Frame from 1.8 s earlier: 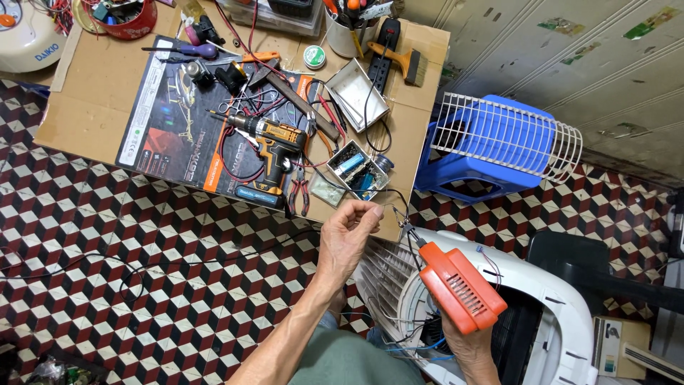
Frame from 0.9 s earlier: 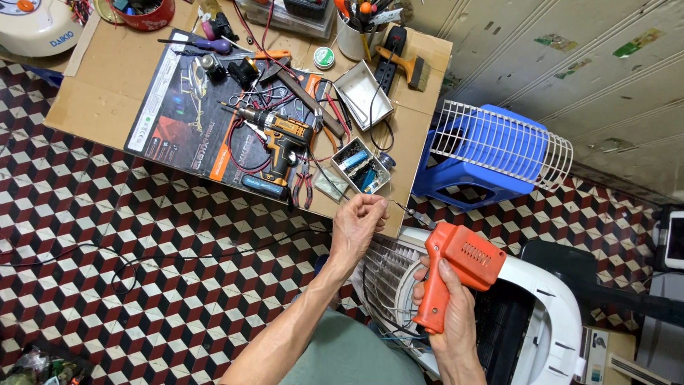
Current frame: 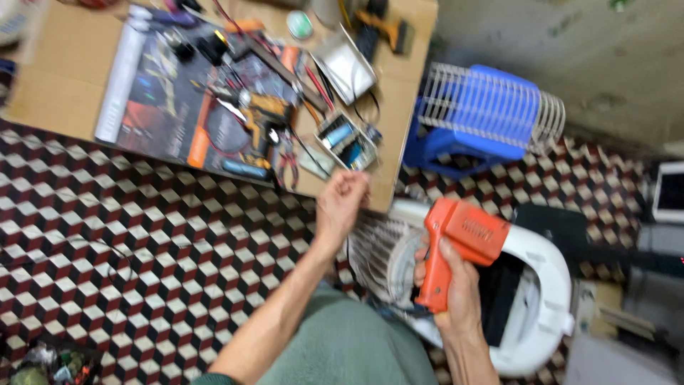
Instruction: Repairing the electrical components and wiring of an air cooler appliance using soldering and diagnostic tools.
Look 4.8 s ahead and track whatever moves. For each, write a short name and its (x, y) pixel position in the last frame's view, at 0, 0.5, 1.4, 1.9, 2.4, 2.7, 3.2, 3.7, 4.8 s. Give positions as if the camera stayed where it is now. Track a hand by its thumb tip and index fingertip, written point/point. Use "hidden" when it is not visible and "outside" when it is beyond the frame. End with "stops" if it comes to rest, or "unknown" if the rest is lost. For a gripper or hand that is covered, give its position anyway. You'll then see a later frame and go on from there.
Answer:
orange soldering gun: (462, 235) (666, 283) (529, 265) (546, 276) (547, 270) (527, 264) (519, 266) (522, 270) (517, 267)
left hand: (366, 183)/(368, 183) (367, 200)/(369, 198) (424, 273)/(411, 264) (447, 276)/(434, 271) (431, 268)/(423, 263) (434, 258)/(431, 259) (431, 268)/(431, 267) stops
right hand: (447, 243)/(428, 238) (608, 282)/(611, 260) (515, 295)/(513, 273) (521, 300)/(516, 282) (521, 296)/(515, 282) (513, 295)/(509, 274) (514, 295)/(511, 282) stops

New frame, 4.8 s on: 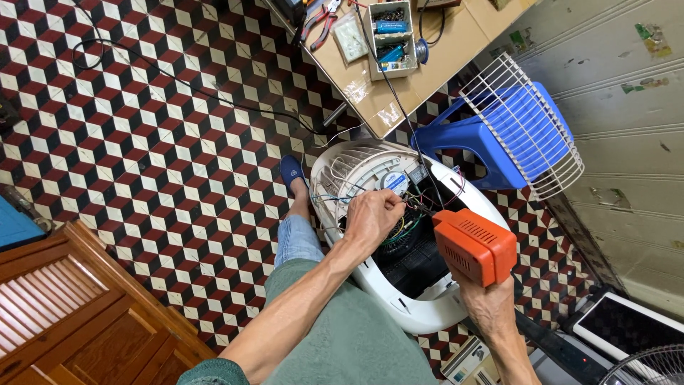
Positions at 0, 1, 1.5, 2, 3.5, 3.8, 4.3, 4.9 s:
orange soldering gun: (473, 246) (474, 246) (473, 247) (473, 248) (473, 246) (473, 246) (477, 245) (491, 230)
right hand: (454, 269)/(459, 256) (453, 269)/(458, 258) (453, 270)/(458, 258) (453, 269)/(456, 259) (450, 267)/(457, 254) (450, 267)/(456, 252) (453, 266)/(457, 252) (460, 246)/(469, 230)

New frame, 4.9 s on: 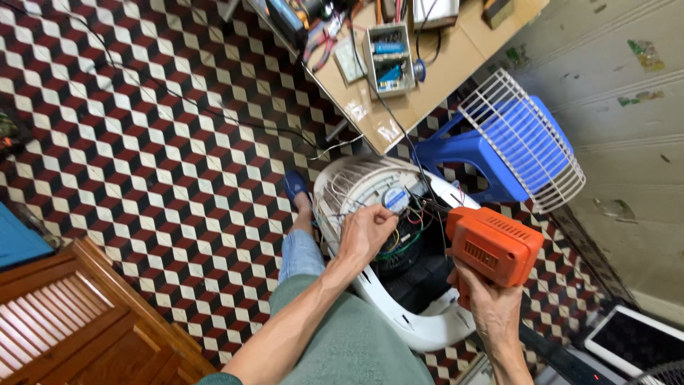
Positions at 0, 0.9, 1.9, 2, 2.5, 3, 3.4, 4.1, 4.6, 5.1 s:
orange soldering gun: (492, 247) (506, 211) (443, 41) (440, 44) (446, 44) (443, 42) (441, 42) (444, 40) (451, 55) (451, 68)
thin solder wire: (340, 145) (344, 138) (364, 23) (367, 21) (370, 23) (383, 27) (392, 30) (390, 28) (399, 23) (401, 10)
small blue packet: (388, 47) (388, 47) (388, 47) (388, 47) (388, 47) (397, 53) (396, 59) (401, 47) stops
thin cooler lead wire: (398, 227) (389, 212) hidden hidden hidden hidden hidden hidden hidden hidden
left hand: (393, 218)/(390, 218) (331, 134)/(335, 139) (359, 39)/(359, 47) (362, 36)/(362, 44) (361, 46)/(361, 55) (372, 60)/(375, 68) (369, 57)/(374, 62) (376, 50)/(379, 56) (386, 30)/(386, 36) (389, 25)/(387, 28)
right hand: (461, 262)/(470, 247) (469, 218)/(479, 197) (421, 54)/(418, 64) (420, 55)/(416, 69) (423, 54)/(418, 68) (421, 50)/(417, 66) (420, 51)/(417, 68) (422, 49)/(417, 58) (428, 60)/(424, 63) (424, 75)/(428, 70)

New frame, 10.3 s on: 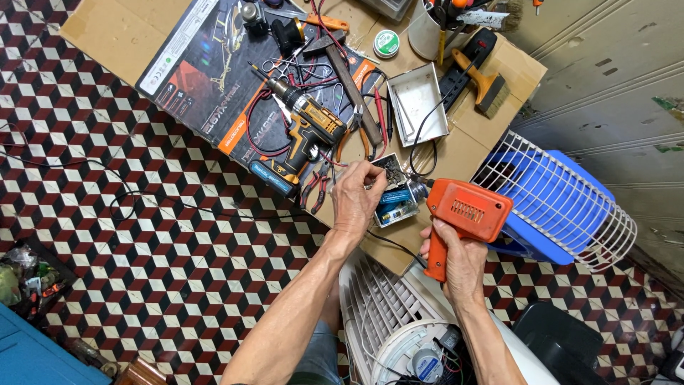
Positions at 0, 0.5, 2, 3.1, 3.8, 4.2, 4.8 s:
orange soldering gun: (465, 212) (464, 211) (528, 288) outside outside outside outside
left hand: (382, 175)/(379, 177) (382, 175)/(378, 178) (329, 193)/(323, 177) outside/(414, 373) outside/(419, 374) outside outside
right hand: (438, 221)/(434, 216) (437, 221)/(433, 217) (493, 297)/(488, 279) outside outside outside outside

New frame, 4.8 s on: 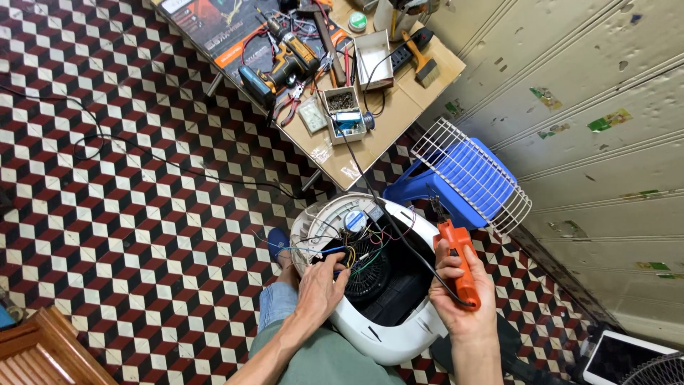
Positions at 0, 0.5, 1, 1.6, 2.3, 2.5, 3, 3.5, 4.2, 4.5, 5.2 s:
orange soldering gun: (460, 260) (502, 232) (486, 190) (319, 139) (347, 116) (350, 110) (340, 117) (352, 121) (349, 121) (351, 121) (343, 124)
left hand: (347, 272)/(342, 253) (325, 275)/(321, 258) (287, 286)/(286, 271) (159, 155)/(174, 166) (289, 105)/(289, 110) (304, 100)/(304, 104) (313, 106)/(310, 104) (308, 110)/(306, 109) (296, 105)/(295, 107) (296, 107)/(294, 109) (296, 111)/(294, 111)
right hand: (469, 246)/(444, 236) (483, 228)/(464, 218) (429, 186)/(436, 168) (291, 135)/(298, 136) (327, 109)/(323, 119) (330, 104)/(320, 115) (321, 108)/(312, 117) (333, 110)/(324, 119) (330, 112)/(323, 121) (331, 113)/(325, 120) (324, 115)/(320, 121)

